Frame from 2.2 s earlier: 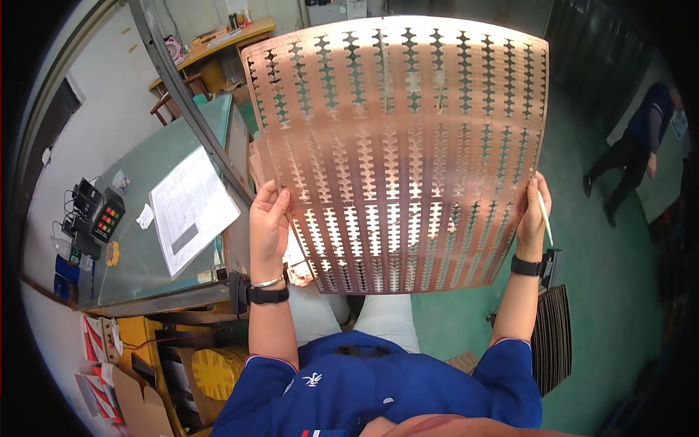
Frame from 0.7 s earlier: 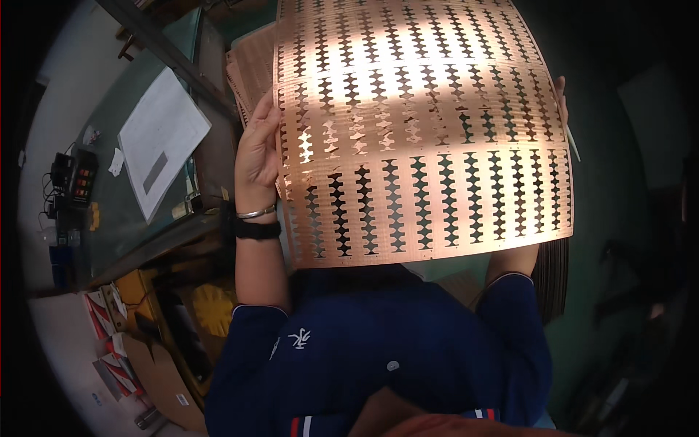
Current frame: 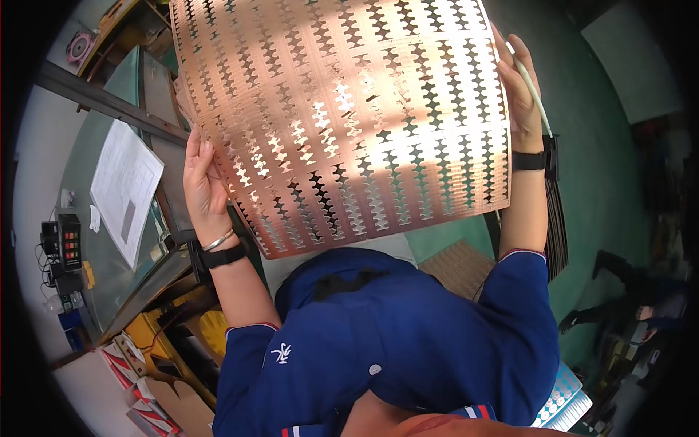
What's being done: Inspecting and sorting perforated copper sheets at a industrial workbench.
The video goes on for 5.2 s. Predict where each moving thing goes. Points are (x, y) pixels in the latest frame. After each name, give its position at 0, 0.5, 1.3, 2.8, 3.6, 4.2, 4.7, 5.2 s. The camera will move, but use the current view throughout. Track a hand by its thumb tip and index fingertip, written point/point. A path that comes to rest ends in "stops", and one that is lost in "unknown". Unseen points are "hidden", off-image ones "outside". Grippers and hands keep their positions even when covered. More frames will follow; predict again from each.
perforated copper sheet: (355, 101) (349, 105) (290, 40) (265, 61) (435, 34) (400, 7) (367, 23) (367, 23)
perforated copper sheet: (172, 92) (172, 92) (172, 92) (172, 92) (172, 92) (172, 92) (227, 62) (210, 82)
white craft knife: (529, 85) (526, 90) (523, 105) (485, 157) (525, 149) (463, 57) (398, 102) (386, 113)
left hand: (208, 143)/(203, 121) (205, 143)/(199, 121) (214, 151)/(203, 127) (238, 127)/(226, 113) (284, 148)/(290, 130) (257, 165)/(258, 155) (233, 173)/(228, 162) (234, 169)/(231, 161)
right hand: (507, 65)/(507, 36) (502, 68)/(501, 39) (497, 80)/(508, 62) (484, 136)/(458, 115) (509, 116)/(503, 103) (451, 47)/(445, 52) (390, 88)/(383, 77) (382, 98)/(375, 87)

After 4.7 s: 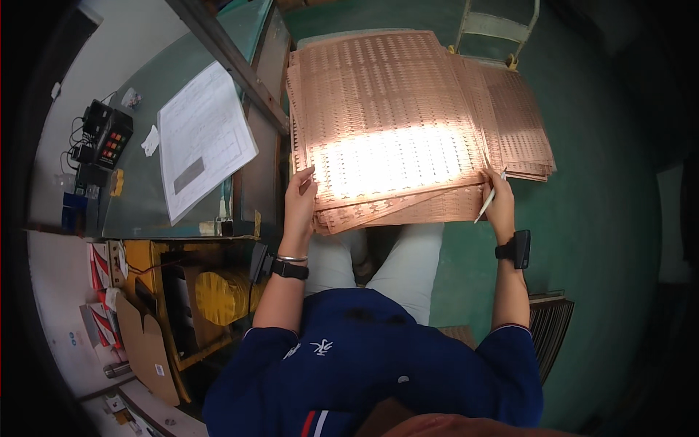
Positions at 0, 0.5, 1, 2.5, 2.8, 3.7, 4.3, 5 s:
perforated copper sheet: (391, 111) (385, 114) (397, 120) (416, 176) (418, 187) (447, 197) (449, 187) (461, 149)
white craft knife: (488, 200) (474, 206) (499, 198) (525, 203) (540, 208) (566, 271) (566, 279) (580, 281)
left hand: (315, 183)/(314, 169) (317, 179)/(317, 169) (311, 185)/(301, 170) (324, 198)/(328, 187) (320, 195)/(325, 184) (317, 160)/(324, 153) (324, 158)/(335, 160) (310, 165)/(318, 168)
right hand: (489, 184)/(488, 170) (478, 190)/(478, 177) (501, 184)/(502, 172) (512, 198)/(510, 192) (519, 194)/(513, 185) (561, 240)/(552, 216) (561, 253)/(556, 228) (579, 253)/(569, 226)

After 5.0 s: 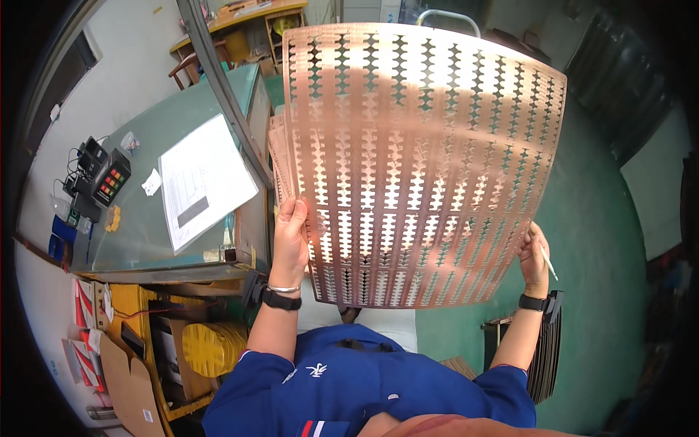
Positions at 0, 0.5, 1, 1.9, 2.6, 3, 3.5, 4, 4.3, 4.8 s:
perforated copper sheet: (415, 175) (432, 180) (432, 178) (432, 209) (428, 202) (426, 206) (423, 212) (414, 187) (411, 174) (417, 144)
white craft knife: (546, 259) (562, 242) (562, 246) hidden hidden (561, 291) (550, 299) (538, 297) (534, 293) (529, 293)
left hand: (300, 200)/(306, 202) (295, 199)/(302, 195) (294, 191)/(299, 183) (312, 184)/(330, 167) (317, 183)/(323, 159) (306, 186)/(309, 163) (291, 192)/(291, 166) (290, 193)/(287, 165) (292, 197)/(288, 167) (294, 200)/(288, 168)
right hand: (536, 236)/(522, 220) (554, 209)/(547, 188) (557, 210)/(554, 192) (549, 201)/(544, 190) (527, 245)/(520, 235) (558, 266)/(547, 248) (549, 268)/(538, 259) (533, 272)/(529, 264) (529, 272)/(526, 266) (526, 270)/(522, 265)

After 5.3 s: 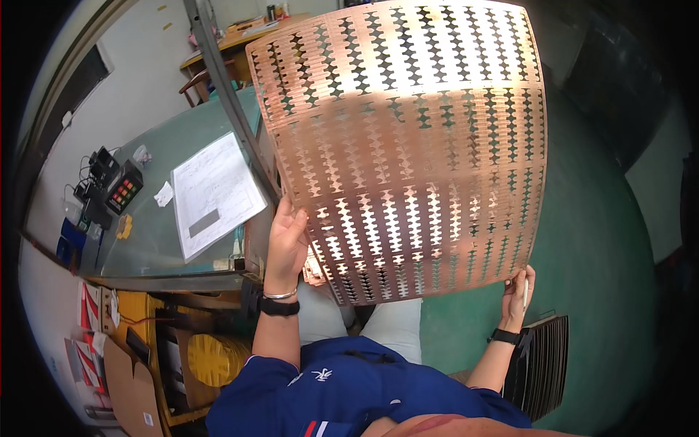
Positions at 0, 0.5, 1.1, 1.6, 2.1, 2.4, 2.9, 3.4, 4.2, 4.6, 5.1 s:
perforated copper sheet: (406, 155) (372, 173) (400, 180) (409, 188) (414, 189) (415, 190) (416, 190) (414, 189) (417, 193) (420, 191) (415, 189)
white craft knife: (525, 292) (518, 261) (520, 232) (497, 214) (499, 222) (498, 223) (499, 228) (483, 231) (480, 225) (473, 230) (509, 233)
left hand: (301, 209)/(300, 184) (286, 219)/(293, 209) (301, 226)/(308, 217) (311, 230)/(317, 218) (315, 232)/(321, 220) (315, 234)/(316, 213) (314, 234)/(315, 214) (315, 234)/(319, 214) (318, 233)/(322, 220) (320, 233)/(324, 222) (315, 227)/(321, 219)
right hand: (524, 271)/(522, 265) (518, 243)/(514, 234) (506, 207)/(502, 198) (479, 189)/(475, 184) (480, 198)/(484, 188) (475, 202)/(478, 193) (475, 205)/(479, 196) (463, 206)/(469, 198) (465, 200)/(471, 192) (460, 202)/(468, 196) (495, 203)/(497, 196)

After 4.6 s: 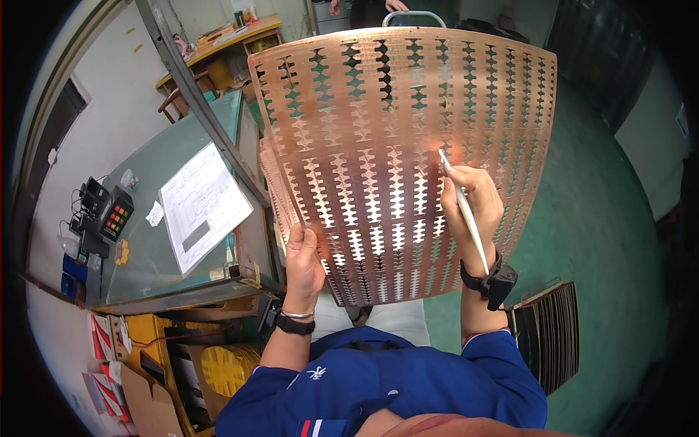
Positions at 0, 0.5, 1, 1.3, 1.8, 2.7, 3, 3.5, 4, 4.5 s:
perforated copper sheet: (406, 175) (400, 173) (380, 176) (383, 178) (388, 199) (384, 164) (392, 168) (400, 150) (399, 196) (409, 212)
white craft knife: (464, 208) (503, 206) (541, 245) (529, 250) (533, 261) (547, 238) (537, 216) (557, 200) hidden hidden
left hand: (310, 231)/(312, 219) (304, 225)/(309, 216) (282, 216)/(288, 206) (274, 209)/(279, 202) (270, 210)/(272, 200) (272, 216)/(275, 202) (279, 216)/(284, 204) (278, 198)/(272, 183) (287, 204)/(287, 181) (302, 212)/(302, 190)
right hand: (447, 180)/(454, 173) (485, 177)/(486, 169) (536, 217)/(530, 207) (515, 232)/(511, 229) (518, 240)/(516, 241) (538, 212)/(529, 202) (527, 188)/(523, 170) (547, 168)/(548, 149) (523, 172)/(513, 158) (506, 218)/(491, 204)

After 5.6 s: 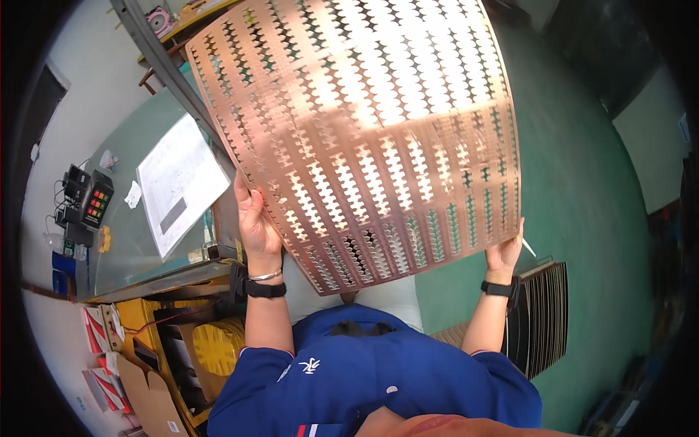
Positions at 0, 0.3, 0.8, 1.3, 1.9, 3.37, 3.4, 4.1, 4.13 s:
perforated copper sheet: (377, 142) (365, 119) (373, 124) (404, 146) (504, 114) (446, 114) (446, 114) hidden hidden
perforated copper sheet: hidden hidden hidden (285, 165) (285, 165) (336, 138) (336, 138) (363, 163) (366, 165)
white craft knife: (528, 246) (522, 245) (502, 250) (476, 265) (532, 183) (472, 172) (474, 173) (540, 225) (543, 229)
left hand: (254, 192)/(245, 165) (258, 192)/(247, 165) (275, 184)/(264, 159) (322, 183)/(310, 163) (308, 202)/(313, 196) (289, 198)/(280, 191) (291, 198)/(284, 188) (290, 208)/(281, 181) (291, 208)/(281, 181)
right hand: (523, 219)/(509, 204) (516, 218)/(505, 204) (511, 232)/(488, 207) (461, 241)/(457, 222) (521, 160)/(523, 155) (458, 164)/(460, 154) (460, 165)/(462, 156) (521, 201)/(514, 188) (524, 203)/(517, 190)

